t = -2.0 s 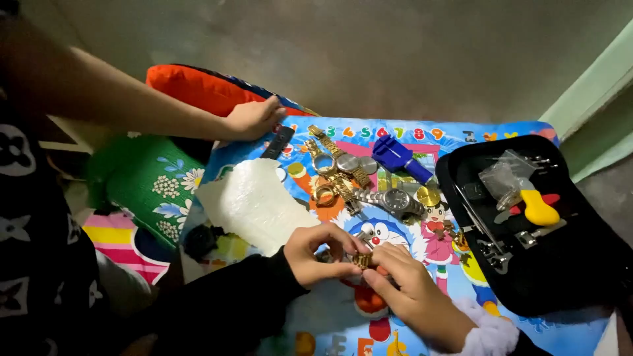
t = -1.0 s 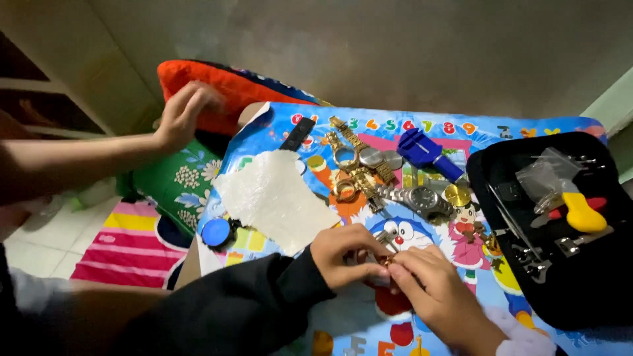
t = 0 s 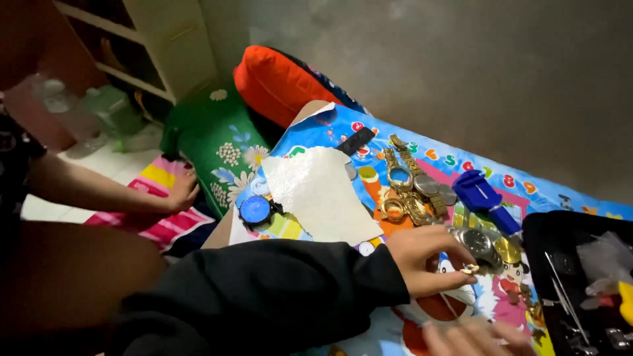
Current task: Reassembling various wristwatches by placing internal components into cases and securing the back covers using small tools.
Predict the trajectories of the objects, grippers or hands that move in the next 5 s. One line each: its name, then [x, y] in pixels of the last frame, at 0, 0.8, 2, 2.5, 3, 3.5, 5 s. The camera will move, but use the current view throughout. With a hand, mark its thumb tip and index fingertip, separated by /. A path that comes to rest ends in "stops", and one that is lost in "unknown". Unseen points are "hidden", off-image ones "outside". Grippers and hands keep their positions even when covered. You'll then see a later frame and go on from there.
small rose-gold watch with link band: [467, 268] [474, 295] [458, 341] [450, 332] hidden hidden hidden
small gold clasp piece: hidden hidden [579, 334] [469, 225] [349, 154] [366, 167] [398, 184]
left hand: [468, 280]/[465, 263] [470, 301]/[474, 278] [450, 352]/[448, 334] [444, 341]/[441, 328] unknown

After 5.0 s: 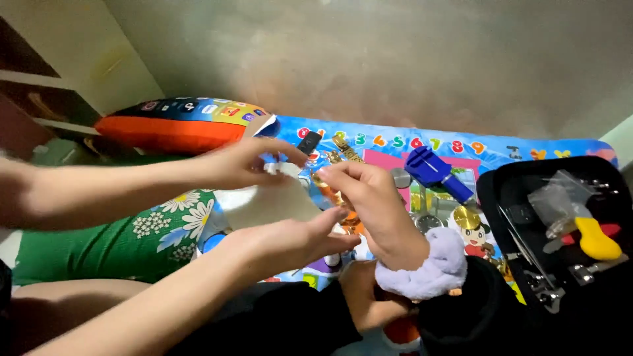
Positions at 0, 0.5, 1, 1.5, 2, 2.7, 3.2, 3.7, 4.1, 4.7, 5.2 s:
small rose-gold watch with link band: hidden [410, 302] hidden hidden hidden [393, 256] [388, 251] [396, 253] [398, 260] [408, 267] [406, 263]
small gold clasp piece: [316, 175] [399, 197] hidden hidden hidden hidden hidden hidden hidden hidden hidden
left hand: [291, 224]/[331, 228] [404, 312]/[399, 302] outside outside outside [380, 257]/[391, 248] [385, 262]/[385, 246] [386, 263]/[390, 251] [383, 266]/[389, 258] [391, 270]/[396, 264] [395, 274]/[399, 262]
right hand: [320, 171]/[317, 183] [408, 196]/[397, 202] [420, 256]/[424, 252] [418, 245]/[415, 242] [367, 251]/[368, 242] [414, 263]/[413, 251] [406, 263]/[405, 248] [407, 268]/[408, 255] [410, 272]/[401, 255] [411, 272]/[409, 257] [419, 272]/[417, 255]

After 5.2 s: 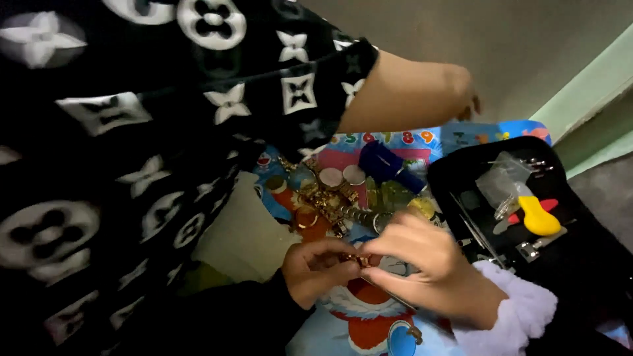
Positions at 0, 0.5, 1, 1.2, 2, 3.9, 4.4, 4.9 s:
small rose-gold watch with link band: [358, 260] [361, 265] [356, 265] [362, 259] [351, 258] hidden hidden [217, 245]
small watchmaker's hammer: [392, 295] [392, 295] [392, 295] [392, 295] [392, 295] [392, 295] [392, 295] [371, 272]
left hand: [350, 270]/[354, 256] [353, 273]/[357, 270] [353, 272]/[358, 268] [352, 265]/[357, 263] [351, 265]/[356, 261] [338, 274]/[328, 269] [292, 252]/[314, 236] [204, 252]/[215, 242]
right hand: [368, 272]/[365, 255] [369, 276]/[362, 261] [365, 279]/[361, 265] [377, 289]/[362, 240] [371, 281]/[382, 262] [380, 256]/[374, 243] [377, 249]/[376, 245] [368, 271]/[368, 268]

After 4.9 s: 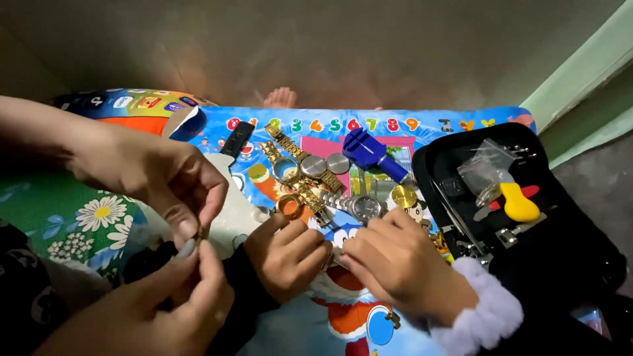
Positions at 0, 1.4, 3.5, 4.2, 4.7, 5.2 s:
small watchmaker's hammer: [338, 254] [328, 268] [337, 260] [331, 268] stops
left hand: [186, 244]/[197, 234] [245, 207]/[249, 206] [158, 220]/[162, 216] [292, 290]/[285, 283] [320, 269]/[316, 265] [81, 111]/[110, 117]
right hand: [349, 256]/[349, 253] [331, 284]/[337, 279] [351, 255]/[350, 255] [343, 256]/[336, 263] [344, 256]/[338, 256] [354, 251]/[336, 252]

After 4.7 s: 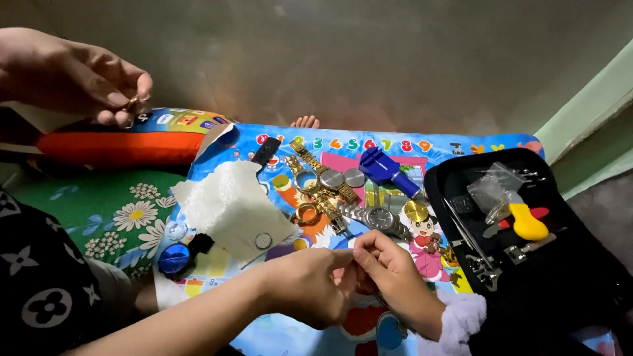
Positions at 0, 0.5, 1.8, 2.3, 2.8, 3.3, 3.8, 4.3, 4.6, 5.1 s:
small watchmaker's hammer: [346, 266] [347, 267] [356, 263] [406, 230] [362, 264] [394, 309] [361, 275] [362, 272] [359, 272] [357, 278]
round silver watch back cover: [354, 178] [354, 178] [354, 178] [354, 178] [351, 202] [346, 232] [341, 268] [339, 271] stops
left hand: [334, 265]/[331, 261] [159, 107]/[180, 113] [349, 273]/[348, 268] [325, 208]/[335, 190] [360, 187]/[348, 173] [345, 235]/[348, 201] [330, 292]/[337, 245] [333, 290]/[337, 249] stops
right hand: [357, 254]/[351, 255] [367, 250]/[350, 251] [365, 286]/[365, 274] [421, 241]/[416, 231] [379, 265]/[377, 261] [388, 283]/[394, 273] [392, 288]/[372, 269] [395, 289]/[367, 263] [391, 288]/[366, 267] [389, 295]/[359, 265]

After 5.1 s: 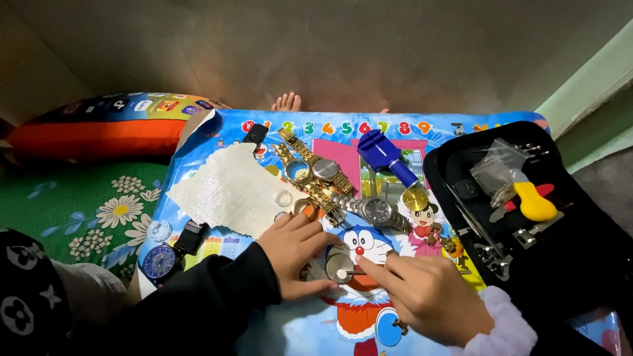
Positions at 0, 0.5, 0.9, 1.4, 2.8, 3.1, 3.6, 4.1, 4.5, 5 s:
right hand: [393, 289]/[361, 259] [394, 280]/[362, 254] [391, 280]/[364, 251] [386, 278]/[365, 261] stops

